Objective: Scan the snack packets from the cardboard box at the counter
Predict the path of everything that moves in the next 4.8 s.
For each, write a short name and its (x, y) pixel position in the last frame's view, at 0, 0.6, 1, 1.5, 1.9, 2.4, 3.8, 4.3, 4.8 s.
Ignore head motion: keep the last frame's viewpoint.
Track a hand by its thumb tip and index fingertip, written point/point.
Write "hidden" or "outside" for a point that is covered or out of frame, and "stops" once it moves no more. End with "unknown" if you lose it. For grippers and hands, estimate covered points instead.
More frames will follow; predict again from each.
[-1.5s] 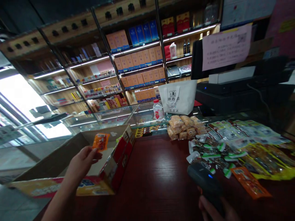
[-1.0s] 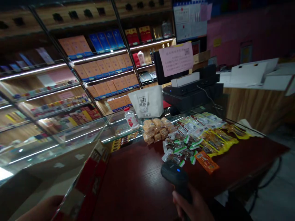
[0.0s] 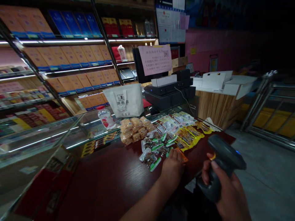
handheld barcode scanner: (224, 161) (166, 158) (142, 155) (142, 154) (136, 167) (135, 168) (145, 177) (145, 180) (172, 159)
orange snack packet: (182, 156) (149, 173) (126, 169) (121, 163) (118, 160) (118, 160) outside hidden hidden
left hand: (181, 164)/(180, 151) (143, 189)/(150, 174) (124, 176)/(124, 166) (121, 168)/(120, 172) (120, 166)/(116, 171) (119, 167)/(115, 171) outside outside (75, 175)/(79, 171)
right hand: (209, 160)/(208, 157) (156, 170)/(161, 169) (132, 165)/(138, 161) (133, 161)/(139, 158) (129, 176)/(132, 181) (128, 177)/(132, 184) (140, 189)/(140, 194) (140, 190)/(141, 194) (166, 163)/(165, 161)

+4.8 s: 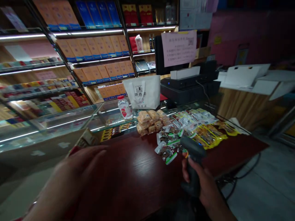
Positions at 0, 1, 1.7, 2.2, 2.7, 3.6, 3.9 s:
handheld barcode scanner: (194, 155) (281, 154) (181, 155) (174, 151) (174, 157) (168, 166) (169, 166)
clear snack packet with green edge: hidden (173, 129) (162, 166) (158, 167) (147, 150) (144, 147) (142, 147)
left hand: (103, 154)/(105, 152) (173, 128)/(177, 125) (158, 185)/(165, 179) (150, 165)/(156, 163) (142, 154)/(141, 155) (140, 152)/(139, 153) (139, 152)/(137, 153)
right hand: (188, 158)/(185, 156) (264, 153)/(254, 147) (170, 165)/(173, 158) (163, 162)/(167, 154) (164, 165)/(169, 164) (161, 175)/(165, 183) (163, 177)/(166, 185)

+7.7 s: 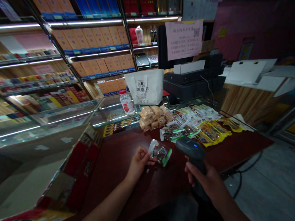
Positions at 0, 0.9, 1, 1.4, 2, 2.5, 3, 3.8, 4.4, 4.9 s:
handheld barcode scanner: (194, 155) (178, 144) (179, 144) (182, 145) (169, 158) (170, 159) (176, 162) (189, 158) (190, 159) (195, 158)
clear snack packet with green edge: (160, 153) (162, 156) (162, 157) (152, 147) (145, 142) (145, 142) (137, 139) (20, 194) (40, 197) hidden
left hand: (153, 151)/(146, 154) (151, 161)/(152, 163) (151, 161)/(153, 163) (146, 154)/(147, 155) (142, 150)/(142, 150) (143, 150)/(143, 151) (133, 148)/(133, 148) (19, 174)/(22, 179) (40, 180)/(27, 191) (48, 172)/(45, 187)
right hand: (187, 161)/(185, 160) (168, 154)/(174, 152) (168, 155)/(173, 151) (170, 155)/(175, 150) (163, 169)/(166, 177) (164, 169)/(167, 178) (169, 172)/(172, 180) (183, 172)/(184, 174) (186, 173)/(186, 176) (189, 168)/(189, 174)

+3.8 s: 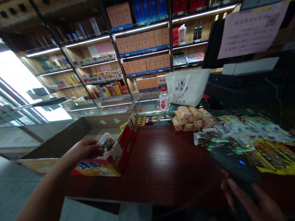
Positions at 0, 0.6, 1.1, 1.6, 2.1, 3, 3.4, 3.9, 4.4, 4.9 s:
handheld barcode scanner: (237, 170) (240, 170) (248, 172) (263, 168) outside (274, 163) (249, 159) (218, 150) (218, 155) (210, 159)
clear snack packet with green edge: (107, 143) (110, 150) hidden hidden hidden hidden hidden hidden hidden hidden
clear snack packet with green edge: (203, 139) (203, 139) (203, 139) (203, 139) (199, 134) (216, 135) (218, 152) (200, 161) (181, 137) (177, 135)
left hand: (107, 131)/(107, 135) (110, 140)/(105, 143) (117, 136)/(114, 145) (153, 129)/(152, 128) (223, 139)/(220, 137) (223, 139)/(224, 142) (224, 182)/(240, 183) (193, 157)/(192, 158) (178, 141)/(173, 142) (175, 139)/(170, 140)
right hand: (228, 180)/(224, 184) (234, 183)/(228, 187) (239, 179)/(233, 187) (251, 173)/(243, 176) (284, 178)/(271, 174) (259, 164)/(250, 165) (234, 163)/(234, 161) (208, 160)/(210, 158) (210, 159)/(210, 159) (207, 165)/(203, 173)

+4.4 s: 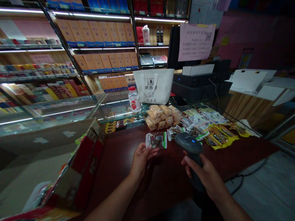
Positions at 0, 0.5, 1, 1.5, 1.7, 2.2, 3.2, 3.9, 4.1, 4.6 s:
handheld barcode scanner: (190, 149) (185, 156) (186, 156) (185, 157) (189, 160) (196, 159) (207, 157) (230, 151) (224, 150) (201, 150)
clear snack packet with green edge: (156, 140) (153, 138) (152, 138) (153, 138) (146, 135) (123, 149) (39, 198) hidden hidden hidden
clear snack packet with green edge: (174, 132) (174, 132) (174, 132) (174, 132) (174, 132) (174, 132) (174, 132) (176, 129) (174, 130) (176, 164)
left hand: (154, 145)/(149, 147) (150, 144)/(146, 146) (150, 143)/(146, 146) (150, 144)/(146, 146) (141, 141)/(139, 144) unknown
right hand: (185, 155)/(184, 155) (183, 163)/(180, 172) (184, 165)/(181, 174) (183, 166)/(181, 174) (187, 168)/(184, 178) (197, 168)/(191, 173) (207, 164)/(199, 167) (230, 155)/(217, 155) (225, 153)/(213, 154) (198, 156)/(193, 155)

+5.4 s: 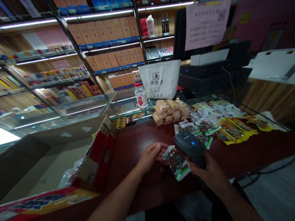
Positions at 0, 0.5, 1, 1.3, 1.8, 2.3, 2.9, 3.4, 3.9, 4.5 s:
handheld barcode scanner: (191, 149) (195, 141) (199, 143) (189, 151) (190, 152) (196, 153) (206, 152) (212, 154) (221, 152) (267, 145)
clear snack packet with green edge: (177, 163) (180, 161) (166, 136) (163, 134) (163, 134) (154, 131) (35, 164) (59, 180) hidden hidden
left hand: (162, 146)/(167, 148) (170, 159)/(168, 157) (161, 143)/(159, 142) (159, 141)/(157, 139) (159, 141)/(158, 140) (150, 137)/(149, 137) (27, 174)/(21, 171) (52, 179)/(41, 174) unknown
right hand: (186, 160)/(188, 154) (189, 154)/(190, 152) (192, 151)/(193, 152) (187, 159)/(187, 165) (188, 158)/(188, 168) (193, 163)/(191, 170) (205, 164)/(201, 167) (211, 165)/(205, 169) (220, 164)/(213, 167) (264, 150)/(247, 148)

